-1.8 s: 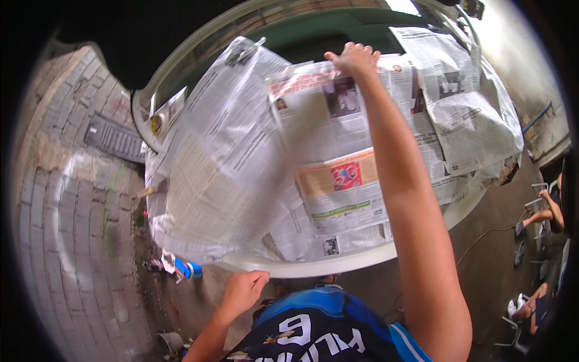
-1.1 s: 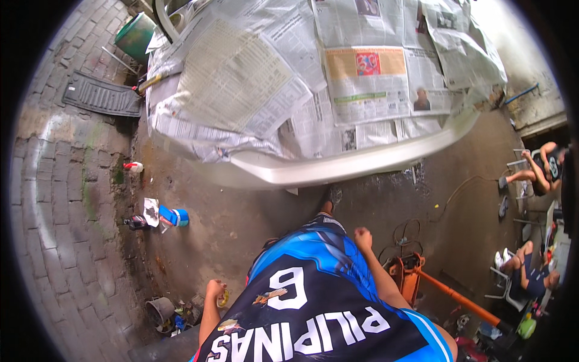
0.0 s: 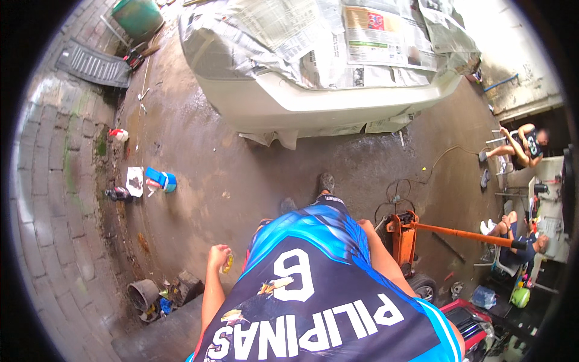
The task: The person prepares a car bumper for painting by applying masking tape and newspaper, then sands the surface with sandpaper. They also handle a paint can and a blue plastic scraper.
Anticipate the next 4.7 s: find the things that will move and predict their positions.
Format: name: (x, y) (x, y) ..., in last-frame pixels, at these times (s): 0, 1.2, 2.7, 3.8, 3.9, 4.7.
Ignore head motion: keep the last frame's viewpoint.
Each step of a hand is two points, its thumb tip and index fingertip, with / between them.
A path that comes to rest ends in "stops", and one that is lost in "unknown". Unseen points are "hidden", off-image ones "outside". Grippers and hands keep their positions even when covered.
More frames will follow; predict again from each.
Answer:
roll of masking tape: (226, 262) (262, 290) hidden hidden hidden (130, 101)
left hand: (229, 250)/(227, 247) (258, 278)/(258, 277) (135, 206)/(137, 205) (135, 202)/(137, 201) (134, 203)/(137, 202) (130, 97)/(135, 95)
right hand: (354, 224)/(356, 225) (337, 185)/(340, 184) (34, 128)/(27, 145) (106, 168)/(109, 166) (112, 169)/(115, 169) (162, 177)/(165, 183)

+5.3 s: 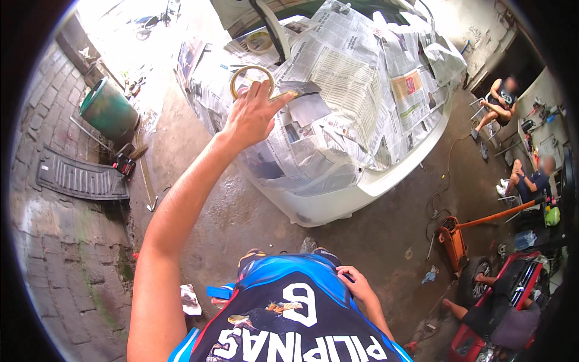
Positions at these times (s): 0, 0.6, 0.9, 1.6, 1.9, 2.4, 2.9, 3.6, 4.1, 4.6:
roll of masking tape: (252, 83) (277, 80) (276, 84) (244, 65) (256, 109) (245, 189) (252, 199) (273, 227) hidden hidden
yellow-handled putty knife: (294, 92) (299, 92) (300, 90) hidden hidden hidden (287, 198) (310, 255) (293, 254) (285, 250)
gray rectangular scraper sheet: (308, 107) (310, 109) (311, 103) (291, 67) (293, 110) (278, 206) (295, 221) (317, 242) (299, 236) (292, 238)
left hand: (270, 117)/(293, 94) (286, 115)/(296, 107) (283, 107)/(295, 101) (267, 71)/(266, 68) (259, 112)/(257, 116) (249, 190)/(254, 193) (260, 209)/(264, 205) (279, 253)/(293, 247) (292, 257)/(298, 247) (287, 258)/(292, 234)
right hand: (337, 276)/(337, 275) (328, 267)/(328, 267) (321, 264)/(323, 263) (326, 224)/(327, 220) (334, 167)/(352, 148) (296, 200)/(301, 199) (305, 224)/(315, 218) (316, 262)/(320, 253) (310, 246)/(307, 239) (296, 245)/(301, 245)

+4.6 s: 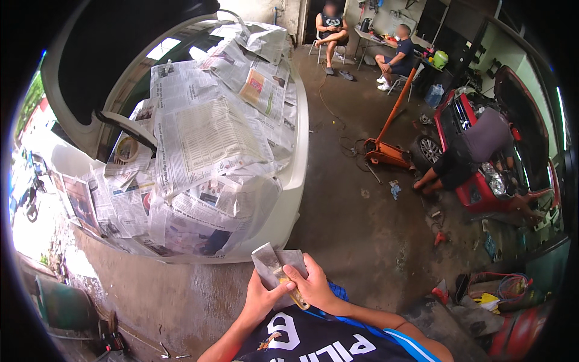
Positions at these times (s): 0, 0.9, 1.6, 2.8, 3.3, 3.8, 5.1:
yellow-handled putty knife: (284, 279) (254, 284) hidden (198, 354) outside outside (221, 352)
gray rectangular scraper sheet: (280, 267) (301, 269) (287, 263) (187, 346) outside (186, 356) (208, 347)
left hand: (291, 282)/(276, 265) (259, 273)/(256, 269) (287, 267)/(257, 247) (178, 347)/(181, 343) outside (179, 359)/(182, 353) (199, 348)/(201, 344)
right hand: (287, 268)/(290, 265) (310, 262)/(314, 263) (301, 259)/(293, 250) (138, 184)/(137, 175) (134, 167)/(128, 157) (139, 186)/(137, 154) (130, 177)/(122, 163)

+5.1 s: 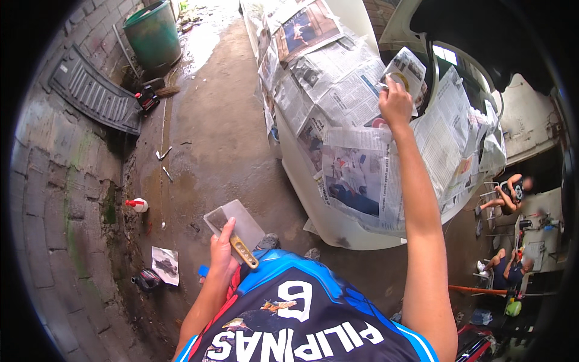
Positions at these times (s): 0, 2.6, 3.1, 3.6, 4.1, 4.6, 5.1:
yellow-handled putty knife: (237, 244) outside outside outside outside (181, 352) (168, 342)
gray rectangular scraper sheet: (235, 228) outside outside outside outside (170, 343) (162, 328)
folded newspaper: (404, 77) outside outside outside outside (171, 328) (181, 318)
left hand: (231, 220)/(233, 218) outside outside outside outside (162, 341)/(164, 337) (155, 326)/(161, 317)

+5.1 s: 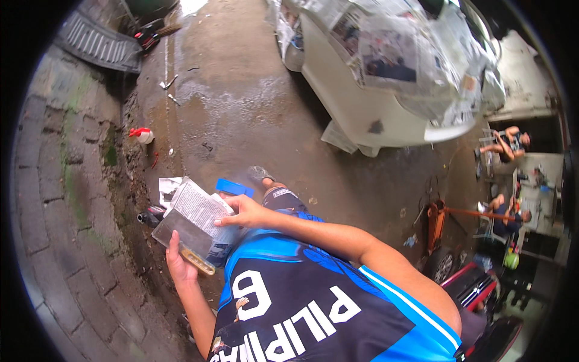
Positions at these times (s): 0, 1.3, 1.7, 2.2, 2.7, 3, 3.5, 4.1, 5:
roll of masking tape: hidden hidden hidden hidden hidden (455, 23) (441, 37) (446, 44) (441, 36)
yellow-handled putty knife: (190, 256) (273, 188) (307, 133) (411, 17) (440, 37) (452, 45) hidden hidden (427, 29)
gray rectangular scraper sheet: (183, 236) (281, 171) (323, 113) (429, 11) (447, 35) (457, 53) (457, 90) (430, 150) (419, 128)
folded newspaper: (206, 220) (342, 174) (410, 123) (444, 54) stops
left hand: (174, 233)/(181, 222) (278, 160)/(274, 153) (325, 95)/(313, 90) (433, 5)/(429, 3) (455, 30)/(450, 31) (462, 32)/(458, 27) (434, 53)/(450, 53) (437, 43)/(451, 41) (425, 104)/(423, 101)
right hand: (219, 227)/(211, 217) (367, 182)/(359, 171) (427, 132)/(421, 123) (455, 61)/(455, 62) (456, 50)/(454, 53) (462, 63)/(459, 63) (463, 102)/(460, 100) (433, 159)/(432, 156) (428, 132)/(425, 135)

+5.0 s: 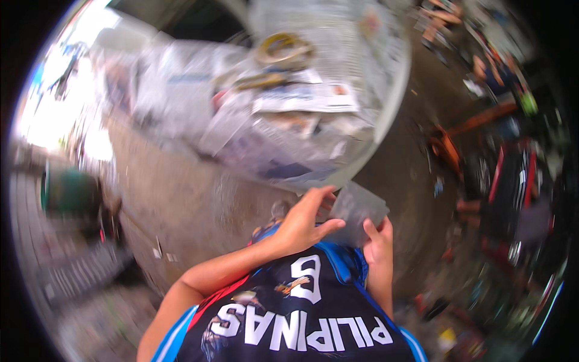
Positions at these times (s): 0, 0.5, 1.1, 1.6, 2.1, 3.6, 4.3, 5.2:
gray rectangular scraper sheet: (356, 214) (323, 242) (336, 300) (352, 353) hidden (385, 342) (351, 349) (365, 350)
gray rectangular scraper sheet: hidden (371, 216) (376, 268) (380, 308) hidden (384, 323) (376, 315) (367, 349)
left hand: (340, 210)/(335, 201) (318, 243)/(323, 239) (329, 306)/(331, 300) (355, 358)/(342, 339) (370, 329)/(362, 325) (376, 342)/(370, 340) (346, 353)/(336, 347) (355, 342)/(352, 340)
right hand: (367, 219)/(369, 204) (371, 212)/(371, 181) (377, 264)/(369, 260) (384, 302)/(364, 301) (376, 322)/(358, 321) (367, 323)/(354, 324) (361, 314)/(356, 318) (358, 343)/(352, 340)

